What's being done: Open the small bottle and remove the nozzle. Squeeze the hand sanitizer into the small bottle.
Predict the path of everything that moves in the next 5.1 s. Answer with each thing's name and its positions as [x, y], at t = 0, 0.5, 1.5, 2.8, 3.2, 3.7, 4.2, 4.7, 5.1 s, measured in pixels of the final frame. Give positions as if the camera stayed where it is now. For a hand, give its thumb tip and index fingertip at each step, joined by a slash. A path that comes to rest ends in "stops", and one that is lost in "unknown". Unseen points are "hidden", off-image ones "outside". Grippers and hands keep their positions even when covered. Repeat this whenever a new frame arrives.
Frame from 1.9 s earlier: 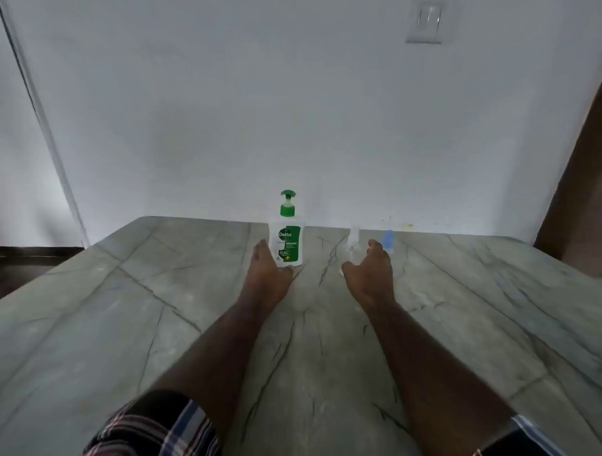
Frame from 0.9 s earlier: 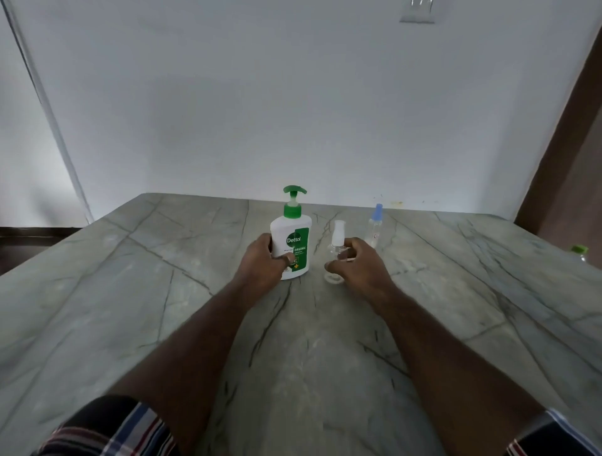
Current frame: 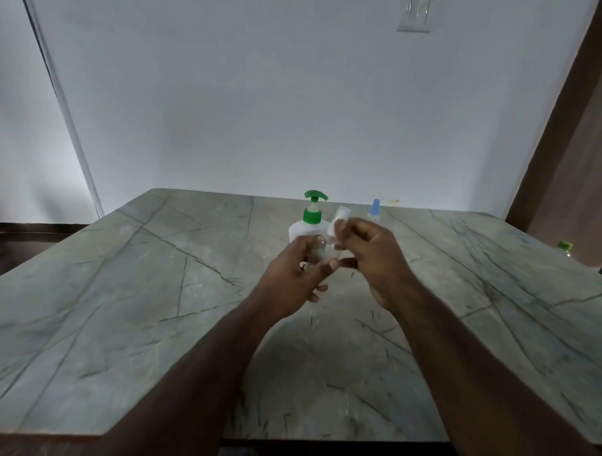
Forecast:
white and green Dettol pump bottle: [307, 233] [307, 233] [307, 233] [307, 233] [307, 233] [307, 233] [307, 233] [307, 233] [312, 248]
small clear bottle: [323, 251] [327, 264] [329, 264] [327, 259] [320, 256] [320, 258] [323, 256] [321, 259] [295, 240]
white spray nozzle with tube: [340, 219] [345, 233] [347, 234] [377, 243] [381, 247] [361, 272] [373, 285] [387, 290] [402, 286]
left hand: [335, 256]/[323, 241] [338, 257]/[335, 256] [337, 261]/[331, 255] [335, 259]/[331, 252] [332, 257]/[326, 246] [331, 257]/[323, 247] [333, 262]/[320, 249] [331, 263]/[317, 249] [305, 242]/[298, 237]
right hand: [336, 223]/[328, 223] [345, 218]/[343, 210] [350, 226]/[345, 206] [373, 252]/[374, 238] [372, 251]/[368, 241] [354, 279]/[356, 264] [362, 275]/[366, 262] [363, 270]/[375, 253] [310, 239]/[314, 209]

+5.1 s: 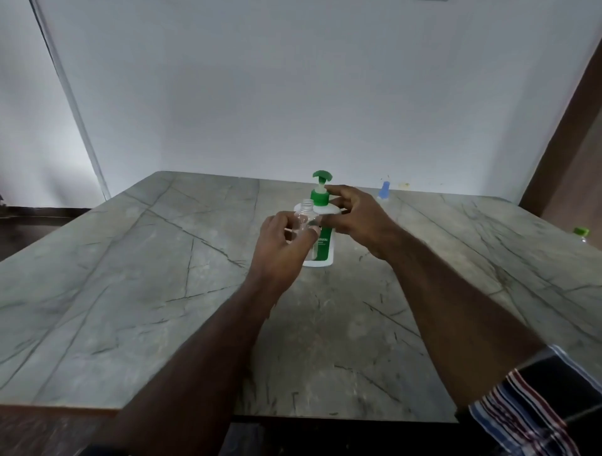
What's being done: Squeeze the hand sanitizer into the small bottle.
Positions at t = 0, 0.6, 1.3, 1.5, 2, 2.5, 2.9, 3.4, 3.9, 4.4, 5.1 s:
white and green Dettol pump bottle: [320, 230] [342, 237] [342, 240] [342, 240] [342, 240] [342, 240] [342, 240] [361, 241] [376, 237] [370, 236] [366, 237]
small clear bottle: [303, 222] [314, 226] [318, 230] [305, 229] [293, 230] [298, 234] [303, 234] [326, 245] [342, 238] [347, 204] [349, 204]
white spray nozzle with tube: [412, 270] [437, 264] [369, 254] [353, 252] [318, 247] [314, 249] [314, 249] [314, 249] [314, 249] [314, 249] [414, 312]
left hand: [313, 223]/[305, 219] [317, 225]/[319, 210] [321, 231]/[318, 215] [309, 230]/[305, 217] [297, 226]/[289, 218] [303, 231]/[293, 222] [309, 232]/[299, 223] [331, 245]/[317, 228] [347, 234]/[337, 215] [352, 208]/[342, 190] [355, 204]/[346, 185]
right hand: [317, 222]/[322, 191] [342, 206]/[355, 160] [401, 250]/[403, 232] [349, 237]/[346, 227] [327, 234]/[325, 234] [345, 215]/[334, 213] [365, 204]/[348, 190] [356, 220]/[352, 196] [365, 208]/[364, 183] [369, 194]/[389, 161] [373, 194]/[379, 167]

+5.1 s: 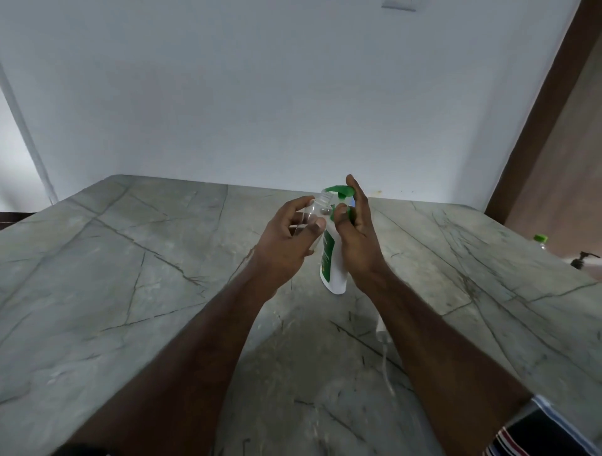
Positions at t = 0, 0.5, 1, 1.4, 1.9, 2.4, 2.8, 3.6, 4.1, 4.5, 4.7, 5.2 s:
small clear bottle: [313, 216] [314, 215] [315, 222] [310, 265] [311, 267] [311, 267] [311, 267] [309, 269] [317, 257] [337, 282] [314, 271] [315, 258]
white spray nozzle with tube: [383, 332] [367, 321] [373, 326] [373, 326] [373, 329] [343, 307] [268, 284] [299, 307] [298, 345] [330, 372] [330, 319] [372, 336]
left hand: [320, 216]/[312, 195] [321, 216]/[311, 194] [323, 223]/[314, 204] [319, 268]/[302, 246] [373, 318]/[360, 321] [346, 310]/[323, 313] [273, 287]/[251, 304] [320, 266]/[305, 245] [329, 257]/[314, 238] [341, 285]/[324, 250] [314, 274]/[301, 244] [325, 261]/[307, 238]
right hand: [340, 205]/[347, 176] [347, 204]/[345, 185] [348, 206]/[344, 187] [345, 208]/[331, 204] [346, 209]/[330, 207] [342, 209]/[327, 209] [343, 208]/[329, 210] [341, 209]/[326, 210] [341, 209]/[326, 212] [341, 207]/[325, 213] [343, 211]/[329, 216] [342, 214]/[329, 217]

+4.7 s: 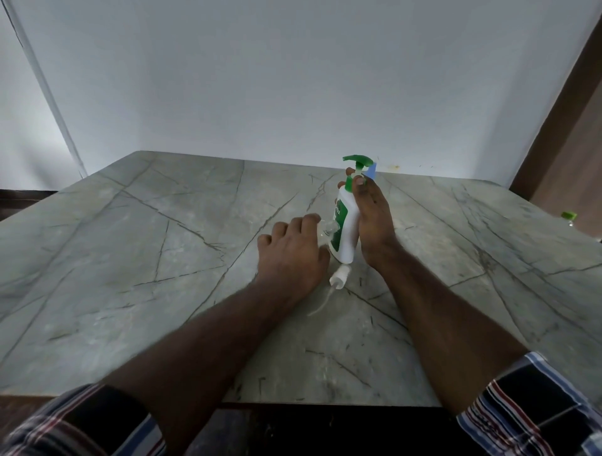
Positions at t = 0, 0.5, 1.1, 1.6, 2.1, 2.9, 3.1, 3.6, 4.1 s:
small clear bottle: [325, 234] [327, 222] [311, 181] [320, 170] [324, 174] [321, 183] [321, 180] [321, 182] [326, 177]
white spray nozzle with tube: [340, 277] [378, 288] stops
left hand: [327, 241]/[315, 213] [337, 229]/[320, 207] [325, 191]/[312, 165] [331, 179]/[322, 151] [335, 183]/[323, 158] [331, 192]/[324, 170] [332, 190]/[325, 169] stops
right hand: [356, 179]/[342, 185] [355, 183]/[342, 186] [348, 184]/[366, 149] [346, 180]/[357, 148] [351, 180]/[356, 154] [351, 180]/[352, 159] [350, 179]/[357, 151] [351, 179]/[352, 157] [373, 154]/[338, 161]

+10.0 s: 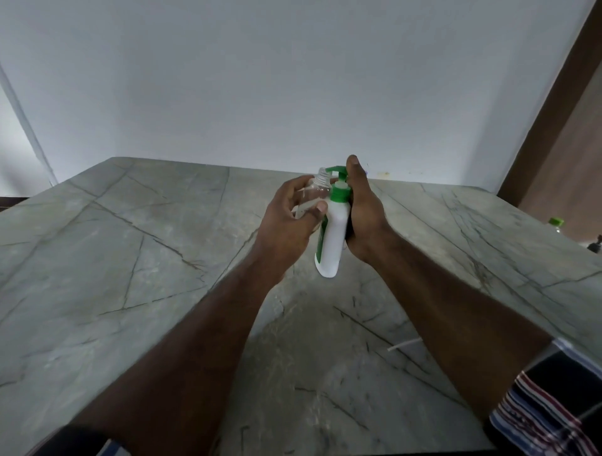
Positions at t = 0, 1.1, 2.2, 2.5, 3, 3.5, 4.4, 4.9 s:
left hand: [322, 205]/[311, 179] [320, 198]/[312, 176] [317, 196]/[301, 173] stops
right hand: [347, 161]/[319, 180] [342, 163]/[315, 177] [337, 163]/[315, 174] [334, 165]/[316, 177] [338, 159]/[311, 175] [335, 161]/[311, 177] [331, 160]/[306, 178] [329, 164]/[312, 179]

